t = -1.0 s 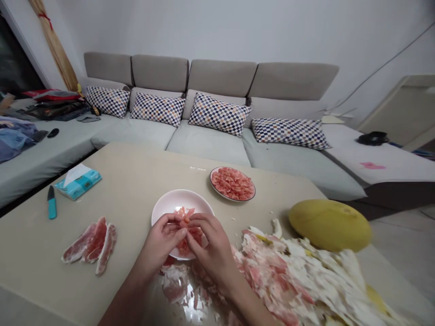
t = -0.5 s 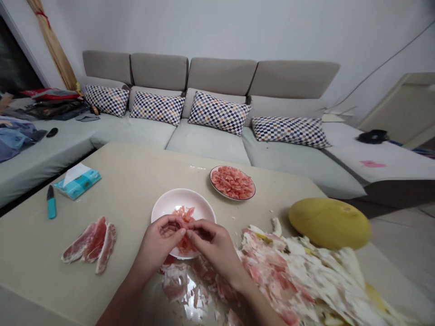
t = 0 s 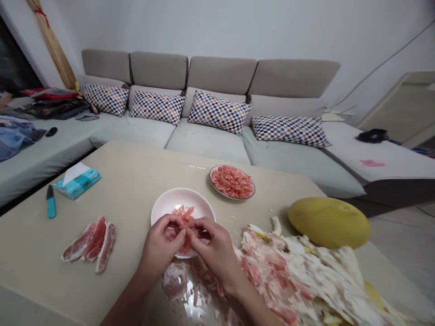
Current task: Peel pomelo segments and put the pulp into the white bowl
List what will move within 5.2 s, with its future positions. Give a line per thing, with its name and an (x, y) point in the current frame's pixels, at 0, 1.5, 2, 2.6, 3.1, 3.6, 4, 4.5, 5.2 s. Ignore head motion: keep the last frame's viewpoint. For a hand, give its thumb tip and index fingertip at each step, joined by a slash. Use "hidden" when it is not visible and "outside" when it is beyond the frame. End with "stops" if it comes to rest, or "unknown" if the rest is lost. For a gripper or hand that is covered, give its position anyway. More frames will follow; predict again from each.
pink pomelo segment with loose membrane: (173, 273) (173, 273) (172, 283) (158, 296) (170, 287) (132, 281) (159, 290) (186, 249) (172, 245)
small chunk of pink pomelo pulp: (186, 225) (196, 227) hidden hidden hidden hidden hidden hidden hidden
right hand: (189, 231)/(186, 229) (201, 230)/(192, 229) (201, 236)/(193, 239) (187, 287)/(181, 277) (184, 271)/(180, 258) (162, 277)/(162, 258) (181, 251)/(179, 238) (192, 230)/(190, 233) (181, 237)/(182, 234)

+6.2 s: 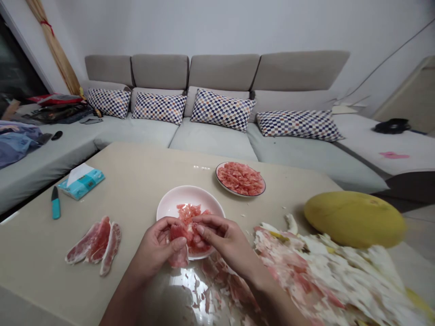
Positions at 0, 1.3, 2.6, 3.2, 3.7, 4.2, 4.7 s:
pink pomelo segment with loose membrane: (179, 240) (174, 243) (175, 246) stops
left hand: (187, 237)/(183, 227) (184, 237)/(181, 230) (187, 244)/(183, 233) (188, 250)/(186, 239) (186, 247)/(182, 235) stops
right hand: (196, 225)/(192, 221) (194, 232)/(194, 231) (196, 233)/(189, 223) (191, 241)/(186, 239) (199, 224)/(196, 228) (194, 235)/(190, 238) (204, 223)/(198, 227)

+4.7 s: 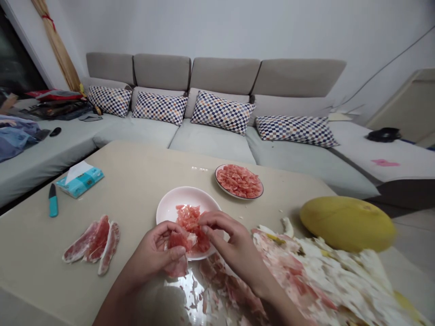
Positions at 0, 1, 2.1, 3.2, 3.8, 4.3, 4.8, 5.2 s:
pink pomelo segment with loose membrane: (177, 248) (181, 244) (177, 246) (175, 246) (170, 244) (168, 244) (167, 243) (175, 249)
left hand: (187, 248)/(183, 236) (183, 242)/(180, 230) (180, 242)/(178, 232) (178, 239)/(176, 232) (172, 234)/(170, 226) (171, 233)/(169, 226) (170, 233)/(169, 226) (178, 243)/(176, 232)
right hand: (204, 224)/(198, 228) (187, 243)/(189, 233) (188, 236)/(184, 229) (191, 235)/(189, 228) (197, 232)/(192, 224) (200, 229)/(192, 223) (206, 223)/(199, 218) (201, 227)/(195, 222)

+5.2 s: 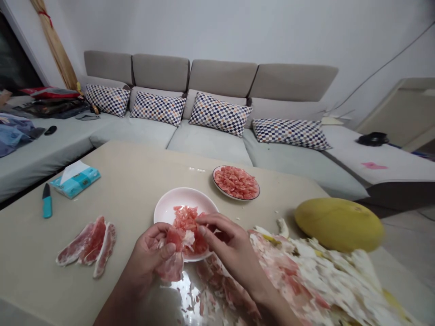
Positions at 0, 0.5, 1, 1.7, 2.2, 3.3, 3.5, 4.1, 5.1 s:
pink pomelo segment with loose membrane: (173, 250) (177, 255) (175, 256) (182, 257) (181, 257) (177, 252) stops
left hand: (176, 244)/(174, 233) (181, 251)/(178, 240) (177, 249)/(177, 240) (188, 259)/(182, 246) (186, 256)/(180, 243) (181, 247)/(175, 237) stops
right hand: (199, 228)/(193, 223) (188, 240)/(187, 244) (198, 226)/(197, 227) (188, 249)/(185, 245) (185, 248)/(186, 249) (187, 240)/(182, 235) stops

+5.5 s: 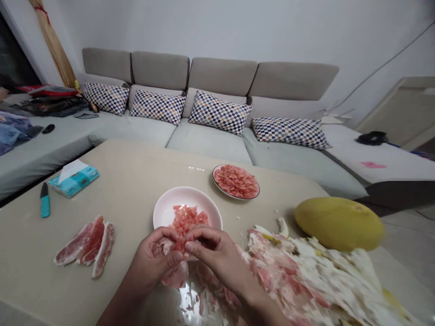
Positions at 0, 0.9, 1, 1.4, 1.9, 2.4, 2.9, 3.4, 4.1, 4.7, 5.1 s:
pink pomelo segment with loose membrane: (176, 256) (177, 258) (177, 258) (174, 254) (170, 252) (171, 249) (178, 250) (180, 256) (178, 256) stops
left hand: (183, 251)/(179, 243) (186, 257)/(184, 246) (186, 257)/(183, 246) (179, 248)/(177, 238) (172, 242)/(171, 234) (172, 234)/(171, 228) (180, 244)/(177, 235) (181, 247)/(178, 239) (178, 242)/(175, 231) (178, 244)/(175, 233) (175, 244)/(177, 234)
right hand: (183, 243)/(183, 243) (191, 241)/(186, 243) (189, 244)/(187, 246) (190, 251)/(189, 245) (191, 239)/(193, 243) (200, 228)/(192, 224) (184, 251)/(182, 239) (185, 252)/(182, 243) (185, 241)/(182, 239) (186, 241)/(183, 241) (191, 238)/(188, 243)

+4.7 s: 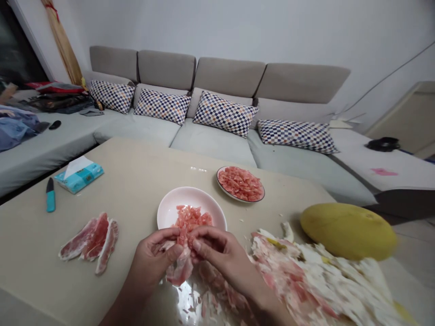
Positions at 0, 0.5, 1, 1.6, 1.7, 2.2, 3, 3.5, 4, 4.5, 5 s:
pink pomelo segment with loose membrane: (182, 257) (181, 257) (179, 256) (187, 249) (189, 250) (198, 251) (199, 251) (198, 246) (199, 250) stops
left hand: (183, 245)/(180, 233) (180, 244)/(182, 235) (178, 243)/(180, 233) (185, 242)/(182, 231) (188, 244)/(183, 230) (196, 241)/(200, 230) (194, 244)/(192, 231) (183, 228)/(184, 216) (192, 238)/(198, 231) (196, 241)/(193, 234) (192, 239)/(189, 235)
right hand: (191, 242)/(188, 241) (197, 240)/(193, 244) (203, 231)/(201, 237) (190, 241)/(185, 241) (192, 239)/(188, 240) (200, 236)/(196, 244) (200, 237)/(198, 248) (202, 234)/(200, 243) (202, 237)/(197, 242) (200, 240)/(195, 245) (200, 239)/(195, 241)

